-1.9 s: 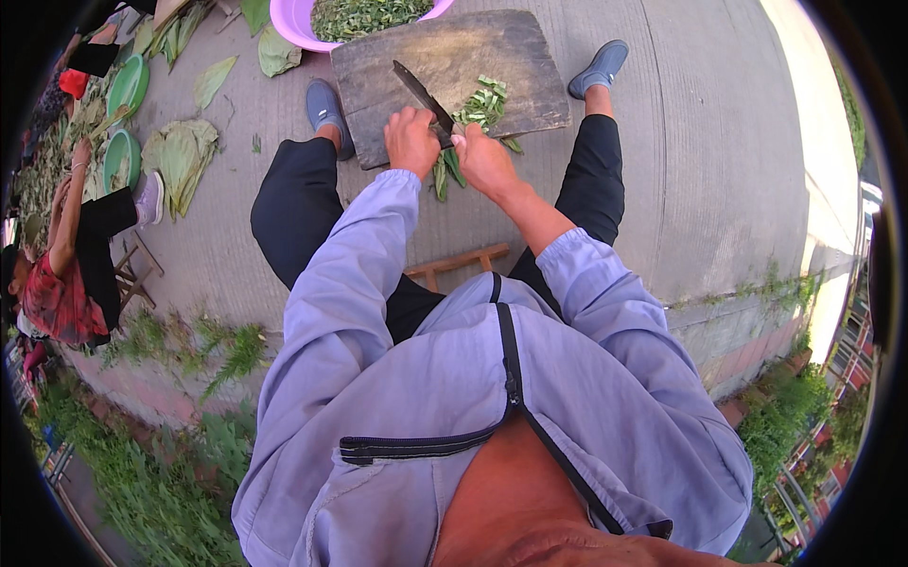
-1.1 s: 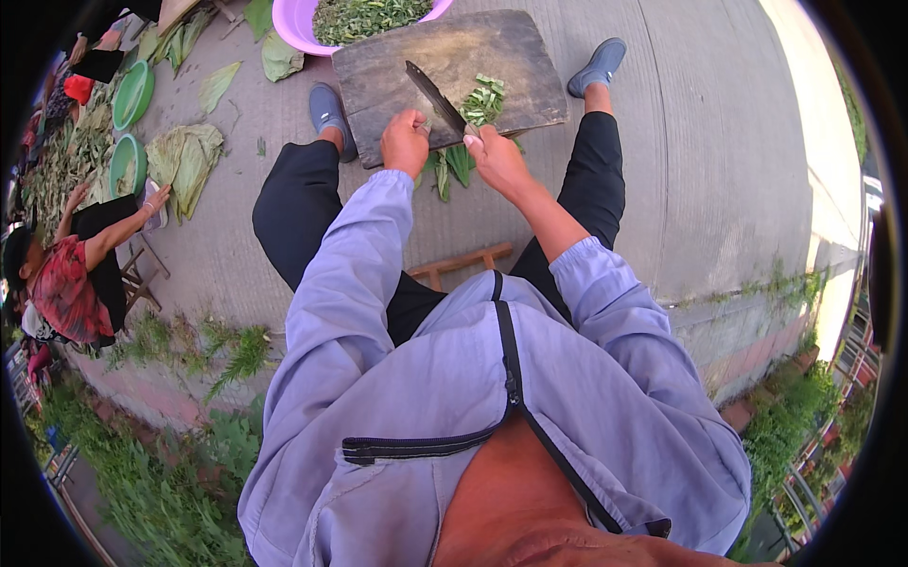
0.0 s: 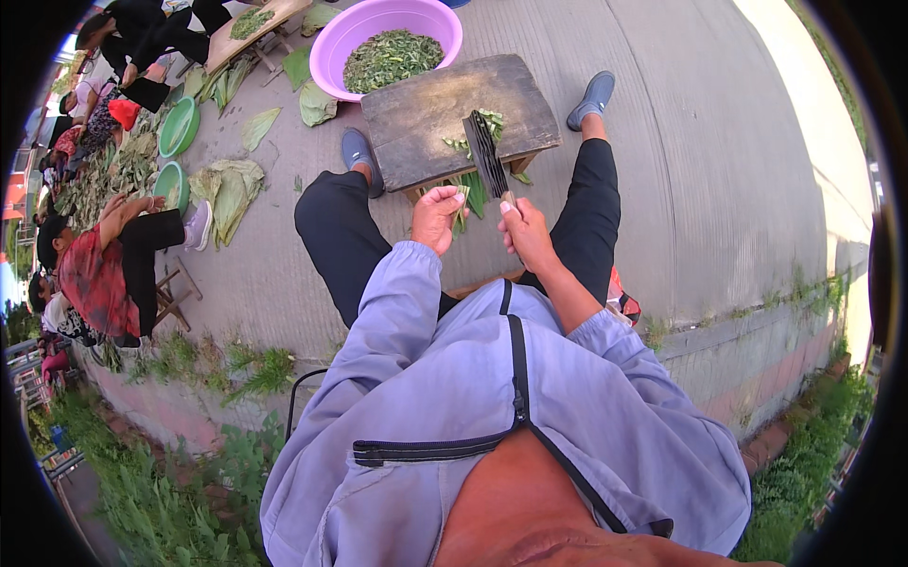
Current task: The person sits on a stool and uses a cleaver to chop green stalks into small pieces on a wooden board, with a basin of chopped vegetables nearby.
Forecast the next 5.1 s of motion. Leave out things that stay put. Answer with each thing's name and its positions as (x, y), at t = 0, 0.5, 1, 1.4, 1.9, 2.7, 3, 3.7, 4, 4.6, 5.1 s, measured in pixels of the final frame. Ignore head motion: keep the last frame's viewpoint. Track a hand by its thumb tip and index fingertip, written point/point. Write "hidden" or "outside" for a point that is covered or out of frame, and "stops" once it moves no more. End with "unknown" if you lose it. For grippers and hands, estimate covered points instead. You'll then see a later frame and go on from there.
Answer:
cleaver with wooden handle: (488, 162) (478, 161) (484, 156) (482, 153) (482, 155) (494, 160) (486, 156) (505, 147) (517, 120) (518, 139) (521, 141)
green vegetable stalks: (460, 207) (478, 218) (486, 214) (491, 215) (494, 216) (502, 218) (496, 218) (498, 200) (495, 205) (489, 217) (494, 221)
left hand: (458, 195)/(455, 190) (489, 222)/(484, 216) (494, 220)/(490, 212) (494, 219)/(492, 213) (495, 215)/(493, 214) (498, 225)/(498, 222) (497, 217)/(496, 217) (497, 200)/(487, 199) (532, 192)/(525, 179) (692, 312)/(693, 285) (680, 289)/(685, 264)
right hand: (502, 206)/(504, 217) (482, 215)/(494, 214) (491, 214)/(497, 202) (498, 217)/(499, 200) (500, 216)/(501, 204) (508, 214)/(509, 203) (501, 211)/(504, 201) (503, 204)/(510, 191) (515, 202)/(522, 190) stops

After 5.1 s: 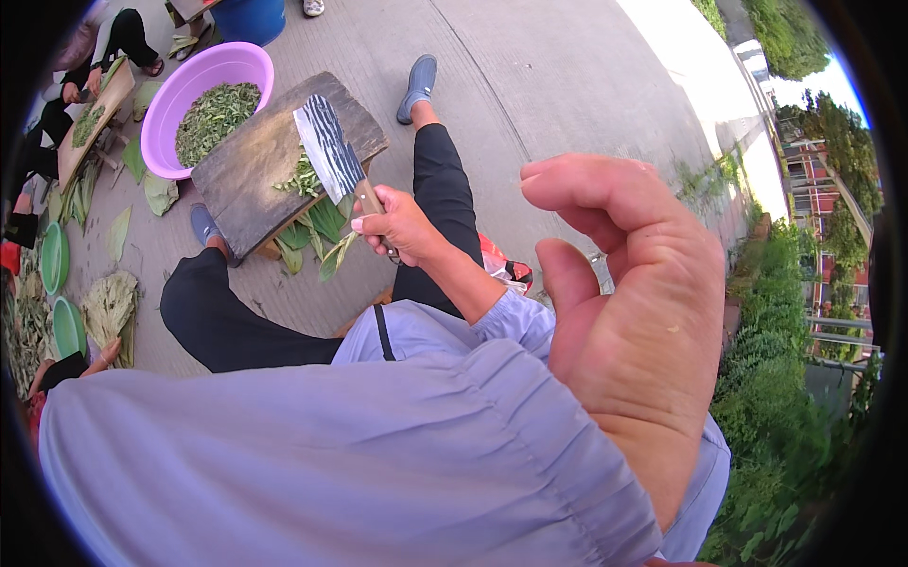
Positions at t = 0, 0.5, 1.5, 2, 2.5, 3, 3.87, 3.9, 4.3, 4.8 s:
cleaver with wooden handle: (338, 162) (340, 161) (332, 170) (308, 185) (311, 200) (300, 203) (278, 201) (278, 203) (283, 215) (291, 217)
left hand: (533, 253)/(531, 223) (492, 222)/(494, 196) (334, 254)/(330, 247) (339, 259)/(338, 255) (348, 260)/(346, 259) (351, 258)/(347, 258) (335, 250)/(331, 248) (335, 250)/(330, 249) (325, 262)/(321, 263) (325, 265)/(322, 266)
right hand: (354, 225)/(358, 211) (359, 223)/(362, 205) (351, 229)/(359, 218) (335, 245)/(344, 231) (344, 254)/(351, 240) (343, 254)/(346, 241) (331, 242)/(334, 229) (331, 243)/(334, 230) (329, 251)/(333, 239) (334, 253)/(340, 242)

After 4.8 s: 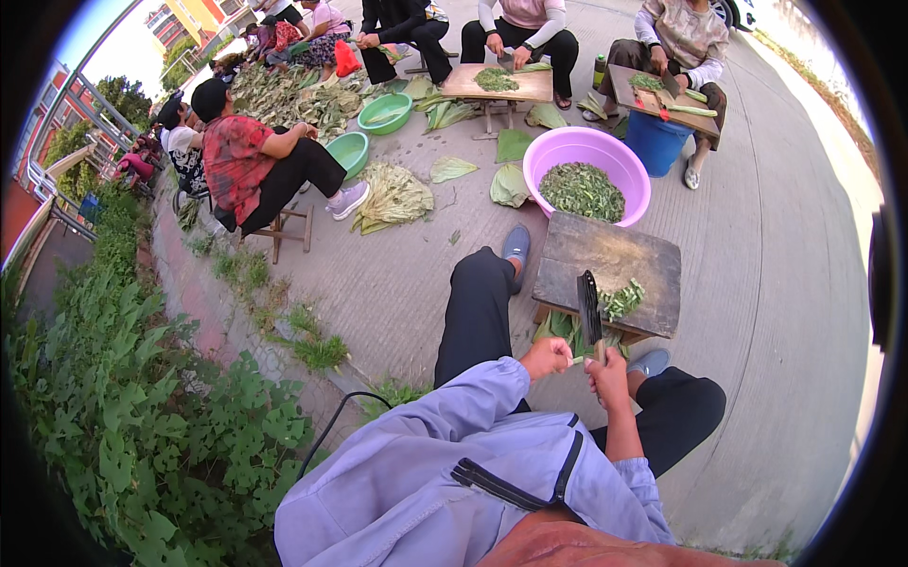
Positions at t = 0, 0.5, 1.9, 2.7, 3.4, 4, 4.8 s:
cleaver with wooden handle: (590, 315) (583, 308) (611, 305) (604, 305) (604, 307) (601, 310) (613, 297)
green vegetable stalks: (576, 360) (575, 353) (570, 356) (570, 357) (569, 355) (563, 344) (582, 298)
left hand: (571, 363)/(569, 361) (570, 357)/(567, 355) (569, 358)/(565, 357) (567, 359)/(564, 359) (568, 356)/(565, 356) (561, 345)/(560, 345) (578, 298)/(576, 298)
right hand: (587, 363)/(596, 361) (585, 351)/(593, 351) (607, 344)/(613, 342) (600, 345)/(605, 345) (599, 346)/(604, 347) (596, 350)/(602, 349) (612, 334)/(620, 335)

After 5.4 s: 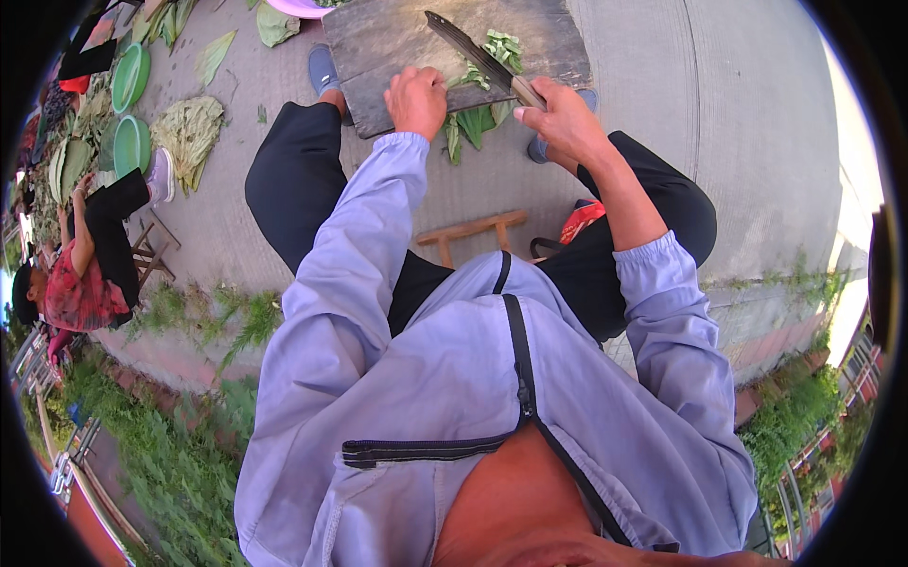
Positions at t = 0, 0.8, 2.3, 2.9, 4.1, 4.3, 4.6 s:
cleaver with wooden handle: (482, 61) (473, 99) (467, 93) (469, 82) (455, 89) (451, 80) (460, 76)
right hand: (519, 114)/(532, 104) (502, 145)/(518, 150) (495, 140)/(511, 145) (494, 129)/(510, 135) (487, 136)/(502, 139) (481, 126)/(499, 130) (485, 122)/(501, 128)

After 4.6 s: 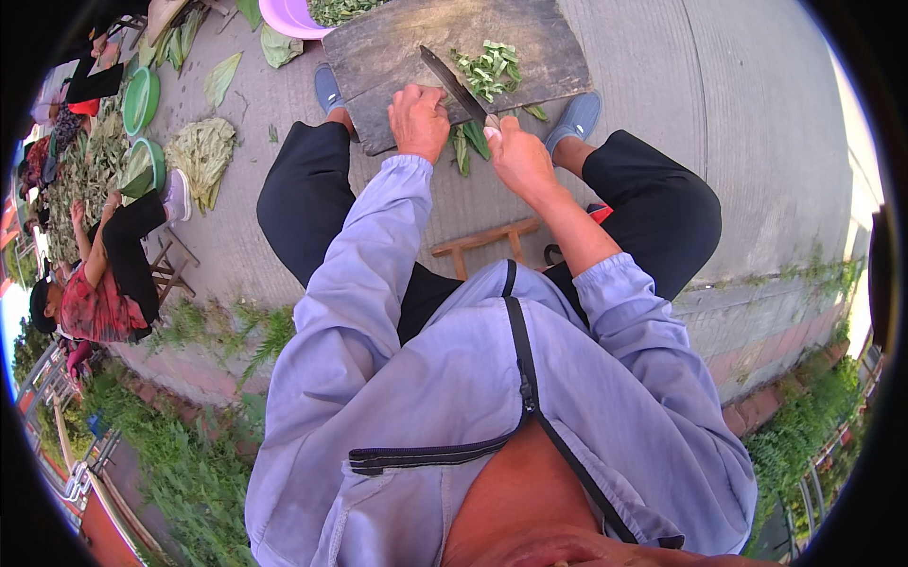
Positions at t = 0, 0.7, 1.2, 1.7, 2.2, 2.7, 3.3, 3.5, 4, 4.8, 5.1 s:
cleaver with wooden handle: (460, 89) (458, 106) (453, 100) (447, 96) (446, 88) (446, 99) (445, 98) (443, 97) (442, 89) (442, 103) (441, 101)
right hand: (487, 133)/(504, 138) (492, 151)/(508, 154) (485, 146)/(501, 149) (478, 140)/(495, 142) (475, 129)/(491, 133) (481, 144)/(497, 148) (478, 143)/(493, 145) (476, 140)/(492, 143) (472, 129)/(488, 133) (479, 144)/(495, 147) (477, 144)/(492, 146)

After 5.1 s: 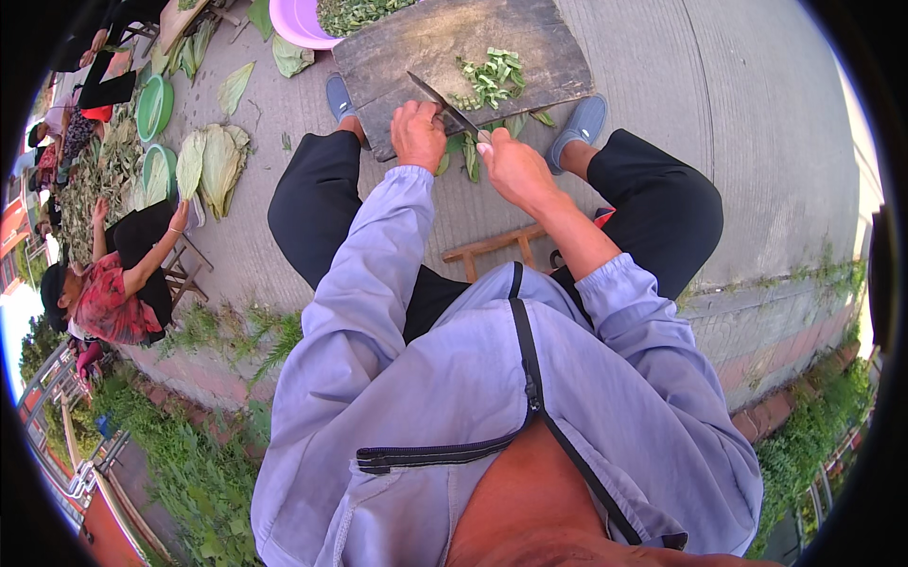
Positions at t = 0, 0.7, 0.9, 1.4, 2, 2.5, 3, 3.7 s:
right hand: (484, 148)/(500, 151) (470, 137)/(487, 138) (479, 134)/(496, 138) (489, 141)/(506, 145) (488, 140)/(505, 144) (476, 131)/(493, 134) (480, 134)/(499, 138) (483, 141)/(501, 145)

